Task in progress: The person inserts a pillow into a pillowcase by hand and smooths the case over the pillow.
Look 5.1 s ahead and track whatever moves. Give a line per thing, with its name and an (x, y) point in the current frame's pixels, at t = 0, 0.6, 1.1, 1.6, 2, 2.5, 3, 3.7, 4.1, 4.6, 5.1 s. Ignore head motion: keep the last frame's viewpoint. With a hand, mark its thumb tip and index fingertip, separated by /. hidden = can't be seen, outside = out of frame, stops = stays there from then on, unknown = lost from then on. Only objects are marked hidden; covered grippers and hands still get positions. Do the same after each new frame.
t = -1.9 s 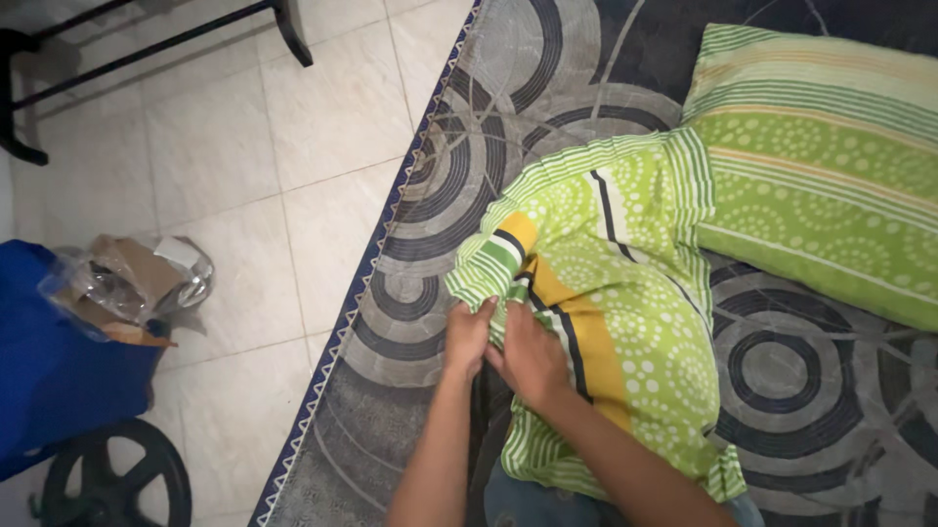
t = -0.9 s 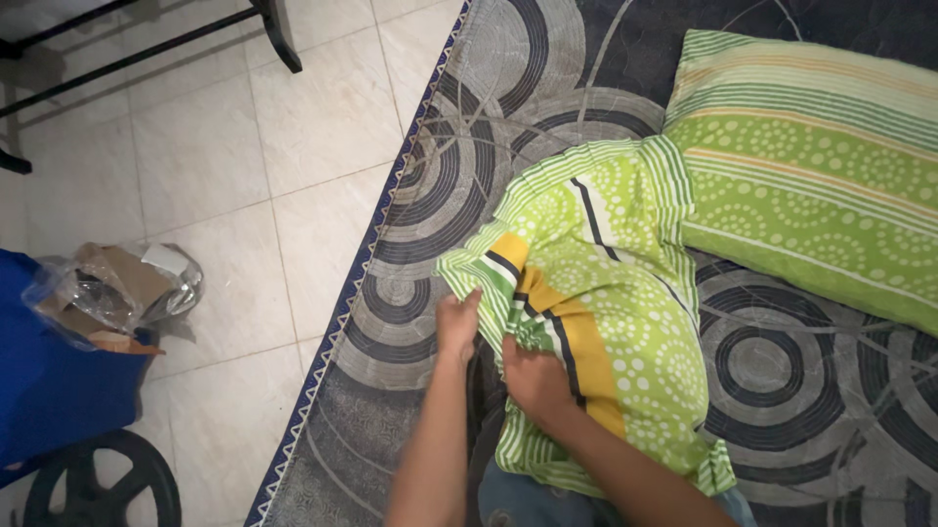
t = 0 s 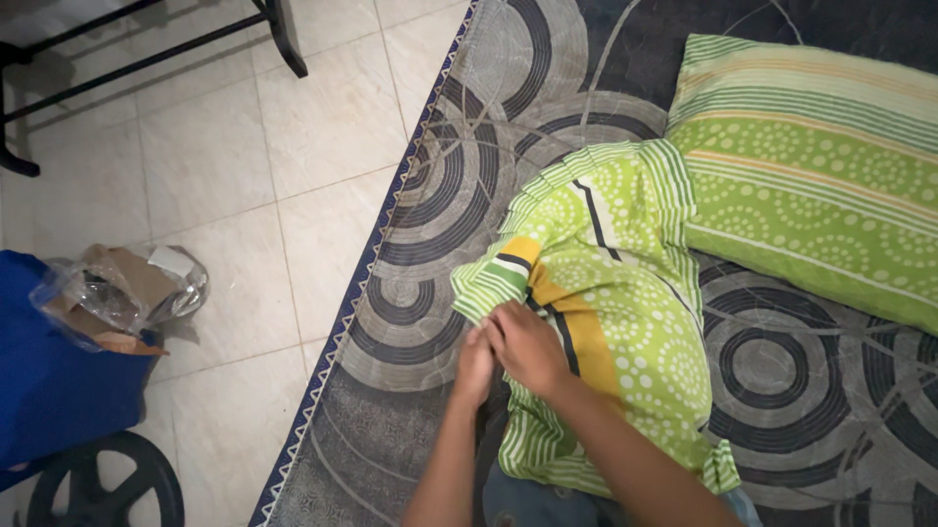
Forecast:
left hand: (492, 326)/(502, 316) (494, 304)/(501, 301) (478, 292)/(485, 294) (498, 310)/(503, 319) (503, 319)/(506, 324) (493, 313)/(501, 316) (497, 328)/(500, 328) (499, 326)/(507, 342) (484, 316)/(496, 318) (483, 317)/(495, 332) (483, 312)/(496, 325)
right hand: (494, 329)/(498, 318) (506, 351)/(510, 342) (527, 374)/(529, 374) (507, 346)/(519, 303) (517, 358)/(515, 327) (528, 380)/(525, 347) (505, 360)/(516, 316) (514, 368)/(508, 340) (507, 387)/(496, 354) (496, 363)/(505, 324) (512, 371)/(512, 362)

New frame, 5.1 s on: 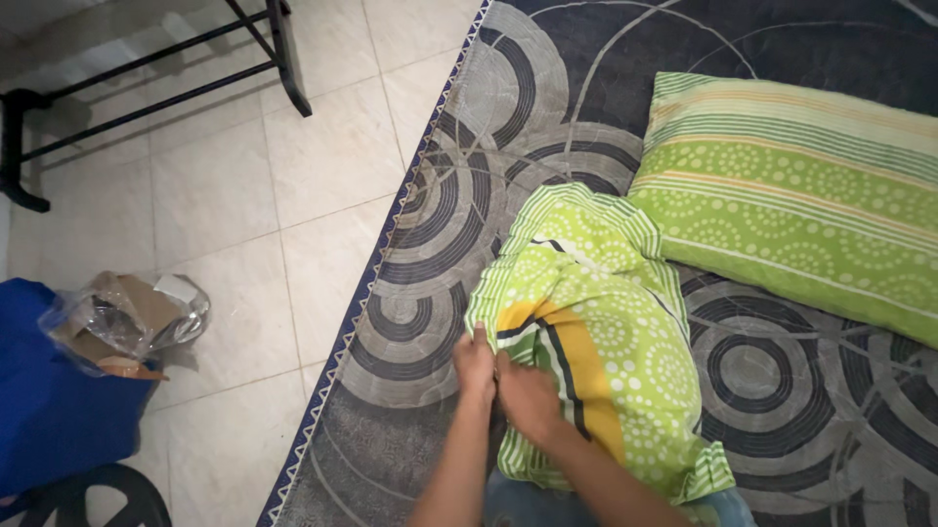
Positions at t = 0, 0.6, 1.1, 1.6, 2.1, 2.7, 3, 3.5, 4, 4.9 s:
green ruffled pillowcase with yellow stripe: (589, 343) (597, 346) (601, 347) (599, 350) (601, 350) stops
left hand: (480, 324)/(492, 337) (487, 324)/(495, 324) (491, 338)/(492, 343) (516, 345)/(516, 348) (511, 324)/(512, 332) (521, 338)/(522, 341) (522, 335)/(524, 336) (516, 316)/(519, 326) (522, 325)/(521, 337) (527, 302)/(527, 310)
right hand: (507, 378)/(507, 370) (523, 393)/(525, 391) (502, 392)/(519, 363) (520, 398)/(519, 389) (528, 406)/(529, 403) (516, 377)/(540, 350) (535, 368)/(537, 367) (540, 395)/(541, 395) (526, 363)/(541, 339) (549, 383)/(546, 347)

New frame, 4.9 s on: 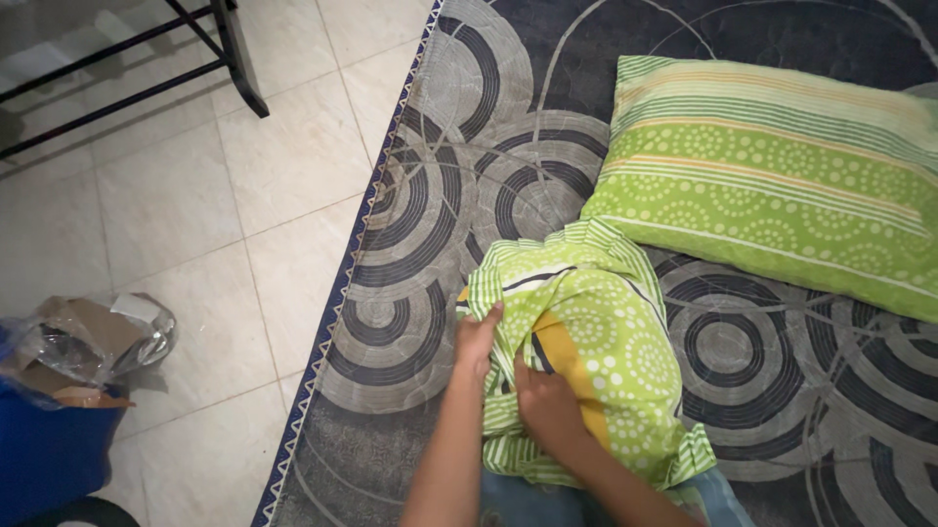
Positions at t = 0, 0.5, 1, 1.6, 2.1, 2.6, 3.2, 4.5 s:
green ruffled pillowcase with yellow stripe: (583, 351) (588, 352) (587, 354) (594, 358) (593, 362) (586, 363) (583, 367) (588, 409)
blue cartoon-print pillow: (545, 504) (545, 504) (545, 504) (545, 504) (545, 504) (545, 504) (545, 504) outside
left hand: (502, 306)/(501, 313) (511, 326)/(514, 338) (518, 326)/(519, 336) (501, 315)/(506, 320) (508, 333)/(506, 335) (509, 322)/(512, 321) (494, 316)/(498, 326) outside/(538, 487)
right hand: (528, 388)/(523, 352) (516, 348)/(523, 319) (528, 379)/(529, 355) (513, 375)/(533, 337) (521, 357)/(525, 346) (529, 387)/(524, 350) (529, 407)/(520, 367) (692, 508)/(689, 473)

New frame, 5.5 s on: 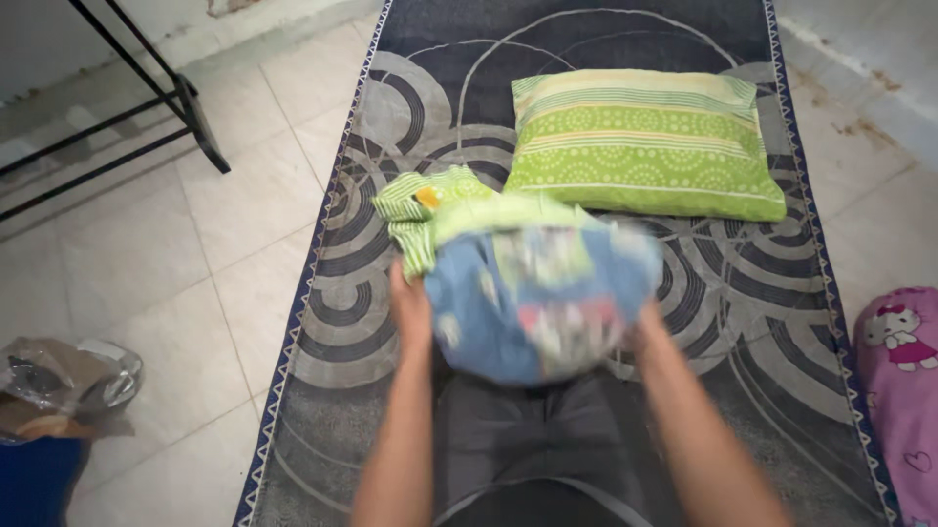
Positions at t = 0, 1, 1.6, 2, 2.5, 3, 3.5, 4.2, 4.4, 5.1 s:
green ruffled pillowcase with yellow stripe: (466, 211) (477, 212) (510, 285) (499, 272) (490, 273) (511, 285) (512, 291) (496, 287) (495, 273) (499, 195)
blue cartoon-print pillow: (535, 300) (516, 295) (526, 419) (476, 391) (460, 390) (491, 398) (495, 406) (510, 407) (536, 390) (498, 220)
left hand: (417, 276)/(412, 263) (408, 255)/(409, 244) (433, 390)/(428, 373) (558, 397)/(562, 367) (569, 347)/(560, 326) (445, 376)/(427, 344) (461, 384)/(452, 368) (491, 397)/(461, 352) (488, 382)/(449, 335) (382, 216)/(382, 209)
right hand: (607, 252)/(599, 245) (607, 242)/(612, 219) (571, 396)/(575, 385) (585, 348)/(584, 346) (581, 391)/(574, 371) (502, 416)/(487, 390) (487, 389)/(493, 358) (524, 373)/(526, 361) (606, 356)/(631, 348) (623, 175)/(627, 168)

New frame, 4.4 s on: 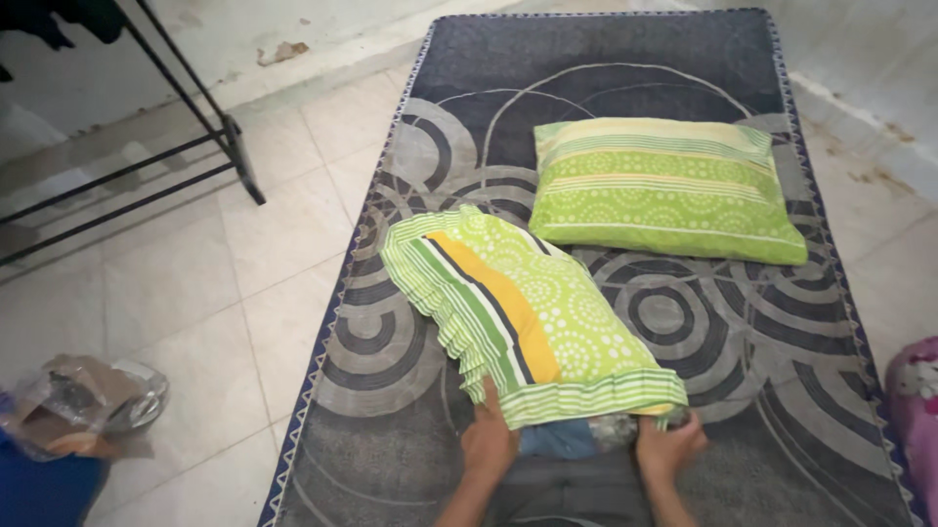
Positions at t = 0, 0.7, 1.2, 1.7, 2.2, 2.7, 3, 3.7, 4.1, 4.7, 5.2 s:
green ruffled pillowcase with yellow stripe: (525, 319) (534, 245) (546, 269) (561, 249) (592, 97) (550, 63) (544, 87) (545, 85) (530, 94) (543, 115) (545, 124)
blue cartoon-print pillow: (569, 436) (532, 266) (542, 335) (558, 304) (575, 136) (535, 119) (535, 134) (533, 129) (528, 145) (538, 162) (546, 168)
left hand: (517, 427)/(480, 377) (424, 261)/(424, 255) (441, 296)/(440, 288) (461, 278)/(461, 262) (476, 82)/(478, 80) (444, 114)/(442, 110) (438, 114)/(434, 109) (437, 126)/(434, 116) (435, 147)/(429, 139) (443, 152)/(441, 146) (457, 153)/(456, 152)
right hand: (635, 407)/(661, 400) (651, 229)/(655, 224) (664, 274)/(668, 256) (677, 248)/(680, 244) (705, 91)/(706, 93) (646, 76)/(657, 62) (647, 76)/(656, 65) (649, 86)/(647, 76) (637, 105)/(634, 92) (655, 103)/(652, 89) (661, 116)/(663, 97)

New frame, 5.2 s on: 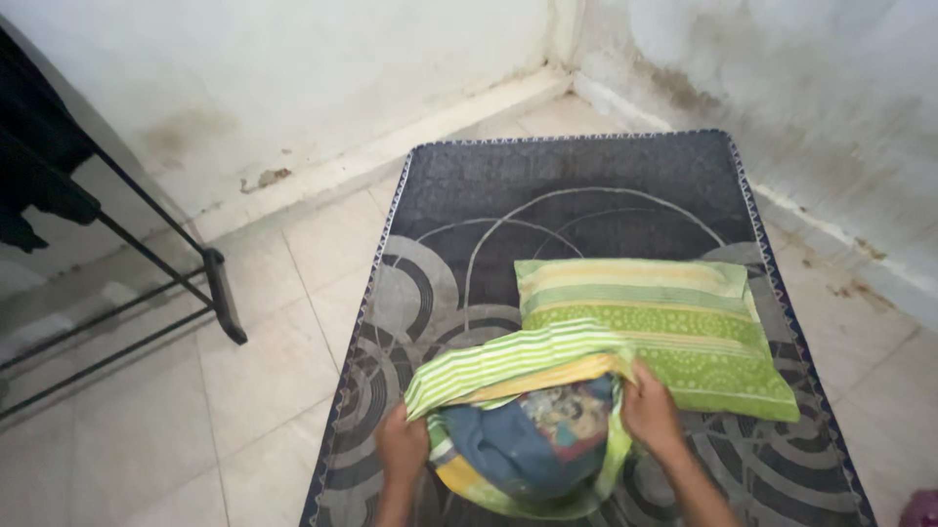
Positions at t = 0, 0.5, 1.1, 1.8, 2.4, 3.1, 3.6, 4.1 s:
green ruffled pillowcase with yellow stripe: (520, 378) (509, 359) (505, 351) (503, 356) (504, 375) (492, 420) outside outside
blue cartoon-print pillow: (525, 436) (504, 410) (493, 395) (496, 415) (498, 402) hidden hidden hidden
left hand: (425, 409)/(423, 405) (387, 383)/(390, 368) (381, 386)/(377, 370) (380, 406)/(377, 385) (403, 374)/(401, 360) outside/(381, 513) outside outside
right hand: (648, 379)/(648, 352) (632, 359)/(627, 336) (630, 343)/(624, 314) (626, 338)/(628, 312) (590, 349)/(586, 339) (659, 468)/(643, 444) outside outside

